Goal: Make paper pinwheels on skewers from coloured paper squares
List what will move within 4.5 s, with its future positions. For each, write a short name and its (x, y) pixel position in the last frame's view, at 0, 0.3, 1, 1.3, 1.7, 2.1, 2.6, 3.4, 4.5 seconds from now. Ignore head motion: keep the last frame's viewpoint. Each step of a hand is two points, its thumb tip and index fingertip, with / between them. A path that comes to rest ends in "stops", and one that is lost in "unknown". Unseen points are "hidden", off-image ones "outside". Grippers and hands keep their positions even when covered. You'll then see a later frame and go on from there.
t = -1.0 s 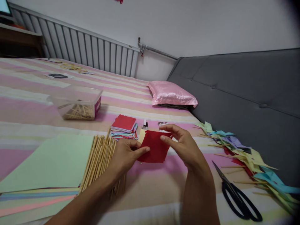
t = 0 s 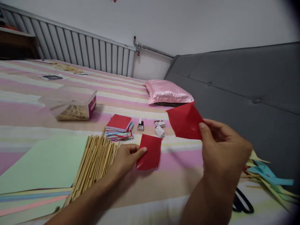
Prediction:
red paper square with diagonal cuts (pinwheel): (186, 121) (199, 119) (140, 135) (130, 134) (128, 137) (128, 132) (122, 145) (125, 147) (125, 144)
thin stack of red and yellow paper squares: (150, 153) (170, 161) (155, 172) stops
left hand: (149, 149)/(146, 156) (163, 155)/(161, 163) (121, 126)/(131, 132) (131, 141)/(131, 135) (130, 144)/(130, 139) (114, 126)/(120, 129) (123, 135)/(127, 133) (127, 138)/(130, 138) (127, 140)/(126, 135)
right hand: (200, 124)/(201, 119) (220, 122)/(224, 118) (152, 125)/(151, 125) (143, 126)/(143, 127) (140, 131)/(141, 129) (143, 131)/(139, 131) (137, 147)/(132, 146) (132, 144)/(138, 145) (137, 135)/(139, 122)

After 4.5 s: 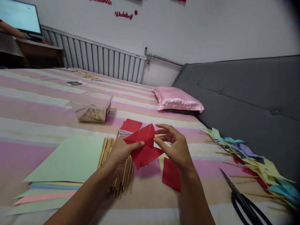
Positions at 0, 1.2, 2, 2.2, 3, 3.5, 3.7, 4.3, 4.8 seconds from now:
red paper square with diagonal cuts (pinwheel): (144, 146) (137, 137) (139, 136) (139, 136) (146, 149) (147, 153) (147, 151) (139, 139) (138, 136)
left hand: (147, 142)/(144, 137) (140, 134)/(137, 131) (144, 136)/(139, 130) (142, 135)/(138, 131) (147, 139)/(149, 143) (149, 147)/(150, 145) (148, 146)/(149, 142) (138, 136)/(139, 134) (139, 135)/(139, 134)
right hand: (156, 138)/(157, 126) (143, 141)/(146, 144) (143, 139)/(149, 144) (143, 138)/(152, 134) (152, 142)/(154, 127) (148, 145)/(153, 127) (149, 141)/(155, 125) (146, 154)/(140, 147) (142, 143)/(143, 145)

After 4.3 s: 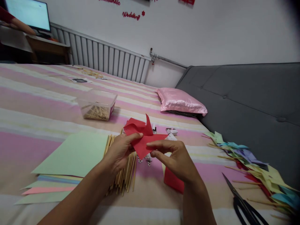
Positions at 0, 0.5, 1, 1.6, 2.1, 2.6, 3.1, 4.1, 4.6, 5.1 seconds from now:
red paper square with diagonal cuts (pinwheel): (145, 137) (144, 134) (147, 134) (148, 135) (150, 136) (156, 140) (154, 154) (154, 151) (143, 137) (143, 136)
left hand: (144, 134)/(144, 133) (146, 133)/(145, 133) (149, 135)/(148, 132) (150, 135)/(149, 132) (151, 135)/(151, 131) (153, 138)/(155, 138) (157, 152)/(152, 155) (156, 151)/(155, 150) (144, 136)/(143, 136) (147, 137)/(143, 140)
right hand: (152, 153)/(146, 146) (148, 141)/(149, 143) (151, 136)/(154, 140) (151, 137)/(154, 141) (155, 135)/(165, 128) (159, 136)/(164, 126) (155, 149)/(155, 133) (154, 146)/(157, 132) (157, 154)/(150, 147) (144, 148)/(143, 148)

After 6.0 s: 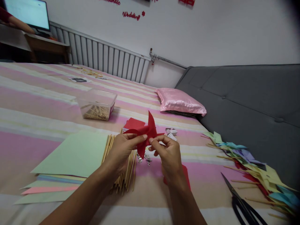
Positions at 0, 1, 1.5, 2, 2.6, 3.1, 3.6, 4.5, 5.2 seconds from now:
red paper square with diagonal cuts (pinwheel): (147, 134) (145, 134) (153, 146) (153, 146) (139, 130) (136, 128) (138, 130) stops
left hand: (149, 136)/(149, 135) (146, 136)/(147, 137) (155, 148)/(153, 151) (152, 148)/(151, 149) (138, 134)/(136, 136) (135, 130)/(130, 133) (138, 132)/(134, 135) stops
right hand: (149, 138)/(153, 143) (152, 140)/(160, 140) (153, 144)/(159, 133) (153, 143)/(159, 133) (163, 141)/(166, 133) (144, 161)/(142, 155) (147, 154)/(143, 155) (149, 152)/(145, 150) (151, 152)/(144, 149)

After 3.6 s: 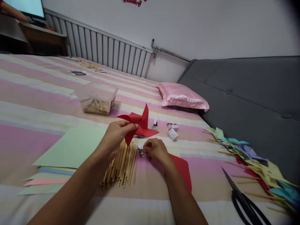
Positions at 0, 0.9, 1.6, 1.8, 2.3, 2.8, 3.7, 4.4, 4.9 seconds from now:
red paper square with diagonal cuts (pinwheel): (139, 124) (139, 124) (139, 125) (140, 125) (140, 125) (140, 124) (146, 131) (150, 132) (153, 130)
silver thumbtack: hidden hidden hidden hidden hidden (150, 144) (156, 135) stops
left hand: (139, 126)/(135, 129) (140, 126)/(134, 130) (140, 126)/(136, 129) (140, 126)/(137, 128) (141, 126)/(137, 128) (141, 126)/(137, 128) (147, 132)/(142, 137) (154, 134)/(148, 140) (155, 135)/(154, 135)
right hand: (147, 149)/(144, 149) (150, 146)/(145, 144) (151, 146)/(145, 144) (152, 147)/(146, 143) (150, 143)/(146, 144) (151, 143)/(148, 145) (159, 136)/(157, 136) (155, 136)/(154, 137) (157, 135)/(155, 138)

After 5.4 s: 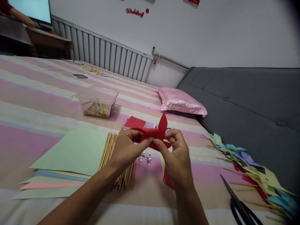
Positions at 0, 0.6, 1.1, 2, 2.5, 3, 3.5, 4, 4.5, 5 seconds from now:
red paper square with diagonal cuts (pinwheel): (154, 134) (155, 136) (157, 137) (156, 140) (161, 140) (160, 140) (161, 141) (158, 151) (151, 150) (149, 147)
wooden skewer: hidden hidden hidden hidden hidden hidden (126, 145) (141, 135) (146, 140) (146, 141)
left hand: (154, 138)/(154, 136) (153, 139)/(157, 134) (156, 141)/(159, 135) (156, 143)/(155, 144) (132, 145)/(124, 148) (123, 152)/(124, 149) (122, 149)/(122, 152) (141, 137)/(143, 142) (143, 142)/(139, 153) (141, 147)/(143, 153)
right hand: (157, 138)/(164, 137) (156, 139)/(152, 131) (157, 138)/(153, 131) (154, 141)/(152, 136) (160, 138)/(159, 135) (159, 139)/(158, 137) (159, 140)/(158, 138) (160, 147)/(159, 147) (156, 145)/(156, 143) (155, 144)/(155, 143)

